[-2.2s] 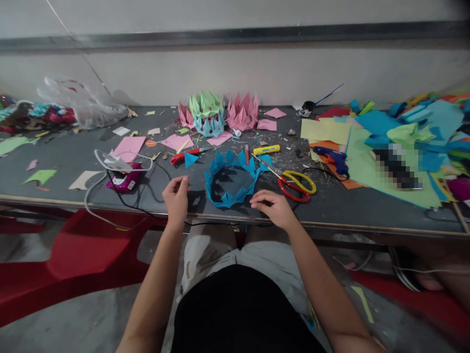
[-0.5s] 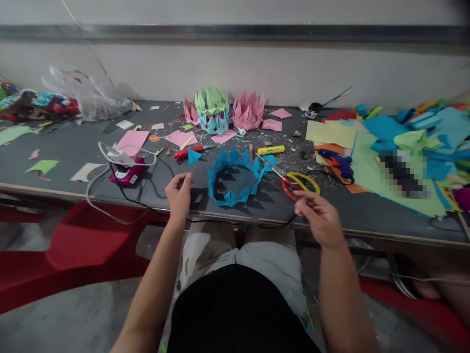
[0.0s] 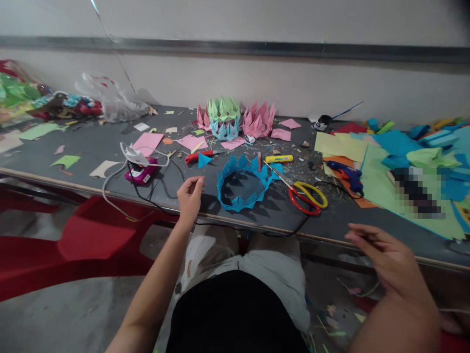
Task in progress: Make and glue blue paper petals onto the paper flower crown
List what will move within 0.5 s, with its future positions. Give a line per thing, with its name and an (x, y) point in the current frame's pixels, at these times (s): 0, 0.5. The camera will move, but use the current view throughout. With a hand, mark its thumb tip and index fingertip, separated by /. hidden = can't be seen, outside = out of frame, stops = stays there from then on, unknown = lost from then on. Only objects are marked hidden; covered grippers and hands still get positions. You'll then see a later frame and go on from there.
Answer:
left hand: (202, 181)/(205, 181) (226, 208)/(227, 207)
right hand: (346, 234)/(348, 227) (278, 219)/(272, 219)

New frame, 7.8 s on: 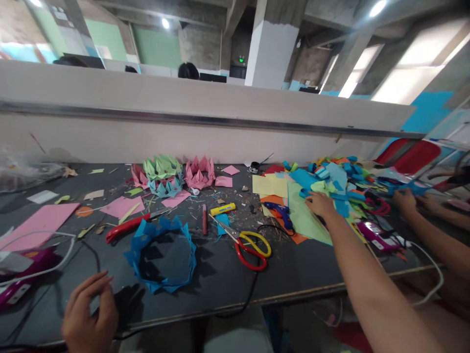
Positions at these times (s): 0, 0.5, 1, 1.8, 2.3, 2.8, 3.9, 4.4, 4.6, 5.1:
blue paper sheet: (305, 193) (271, 202) (201, 269) (202, 289) (205, 289) (203, 284) (210, 314) (214, 310) (216, 314) (219, 314)
left hand: (110, 286)/(113, 285) (112, 290)/(116, 288) (177, 305)/(179, 288) (187, 298)/(190, 285) (195, 301)/(201, 296) (202, 295)/(206, 292) (196, 320)/(197, 330) (209, 328)/(212, 334) stops
right hand: (308, 201)/(304, 202) (273, 216)/(268, 216) (209, 289)/(195, 287) (218, 294)/(220, 272) (212, 298)/(213, 276) (209, 307)/(210, 284) (223, 294)/(218, 282) (212, 319)/(206, 291) (222, 308)/(209, 290) (229, 302)/(212, 290)

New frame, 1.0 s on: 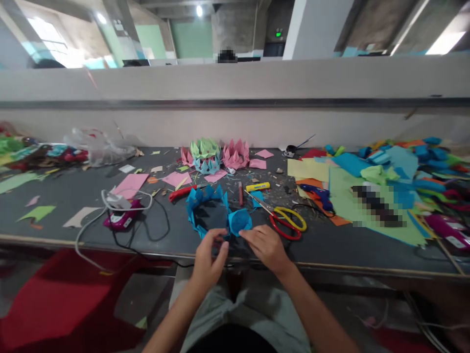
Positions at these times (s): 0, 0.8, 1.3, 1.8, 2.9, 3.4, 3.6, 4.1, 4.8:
blue paper sheet: (239, 222) (241, 234) (243, 236) (241, 233) (249, 250) (252, 247) (253, 251) stops
left hand: (222, 241)/(223, 231) (231, 236)/(231, 231) (236, 241)/(240, 239) (240, 241)/(243, 240) (240, 249)/(239, 256) (249, 258)/(250, 263) (251, 258)/(253, 264) (251, 258)/(252, 263) (249, 253)/(249, 260)
right hand: (246, 236)/(235, 233) (255, 239)/(256, 225) (250, 241)/(249, 229) (247, 247)/(247, 234) (259, 239)/(253, 233) (252, 250)/(246, 234) (259, 245)/(248, 234) (265, 243)/(250, 236) (259, 245)/(252, 234)

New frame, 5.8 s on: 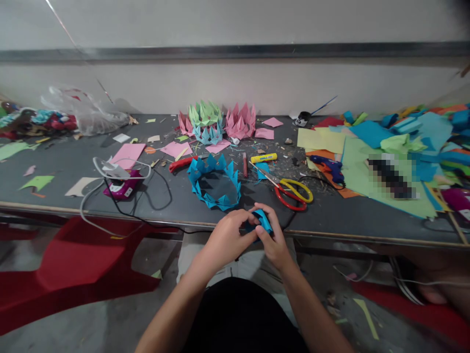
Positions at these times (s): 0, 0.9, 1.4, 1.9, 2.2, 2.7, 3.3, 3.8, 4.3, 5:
blue paper sheet: (262, 220) (263, 217) (258, 224) (247, 216) (247, 203) (245, 208) (244, 209) (243, 210) (240, 200) (240, 200)
left hand: (255, 230)/(258, 228) (235, 215)/(240, 214) (250, 217)/(250, 205) (240, 199)/(242, 205) (243, 198)/(243, 194) (241, 196)/(242, 197) (245, 201)/(245, 202) (238, 195)/(238, 194) (220, 183)/(223, 186) (216, 182)/(217, 185)
right hand: (256, 225)/(256, 206) (285, 212)/(280, 200) (272, 210)/(260, 201) (257, 210)/(257, 199) (254, 191)/(250, 189) (251, 193)/(247, 192) (247, 189)/(247, 198) (249, 203)/(247, 194) (259, 188)/(257, 194) (254, 198)/(257, 186)

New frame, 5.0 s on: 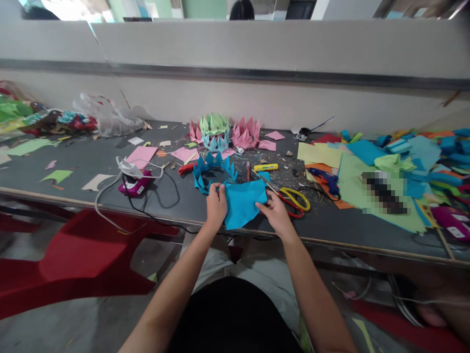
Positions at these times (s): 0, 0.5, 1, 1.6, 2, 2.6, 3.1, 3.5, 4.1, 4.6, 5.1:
blue paper sheet: (243, 203) (243, 202) (244, 199) (246, 207) (250, 206) (247, 210) (240, 214) (239, 211) (235, 211) stops
left hand: (222, 185)/(223, 188) (220, 185)/(221, 188) (219, 184)/(220, 187) (240, 204)/(245, 196) (246, 212)/(249, 197) (241, 206)/(245, 195) (233, 216)/(235, 205) (229, 203)/(230, 199) (223, 202)/(223, 199) (227, 202)/(224, 192) (232, 205)/(231, 207)
right hand: (256, 202)/(260, 191) (255, 205)/(255, 210) (263, 205)/(266, 196) (255, 204)/(253, 202) (260, 197)/(259, 204) (249, 203)/(250, 184) (247, 215)/(243, 206) (245, 208)/(243, 204) (242, 209)/(240, 205) (241, 204)/(239, 203) (240, 208)/(236, 207)

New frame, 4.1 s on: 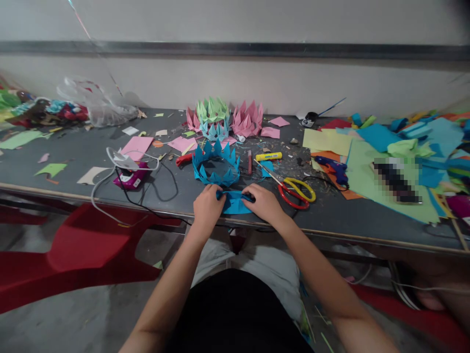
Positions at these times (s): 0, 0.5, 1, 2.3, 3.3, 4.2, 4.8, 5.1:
blue paper sheet: (235, 203) (234, 202) (235, 206) (239, 203) (238, 204) (241, 207) (250, 201) (255, 210)
left hand: (223, 194)/(223, 191) (226, 194)/(223, 184) (232, 197)/(231, 200) (232, 201)/(230, 192) (226, 192)/(225, 193) (226, 196)/(226, 197) (242, 202)/(247, 198) (258, 219)/(252, 192)
right hand: (242, 201)/(241, 197) (241, 196)/(239, 194) (240, 200)/(236, 199) (242, 213)/(242, 205) (259, 208)/(252, 206) (260, 206)/(250, 199) (258, 202)/(247, 189) (255, 198)/(246, 188)

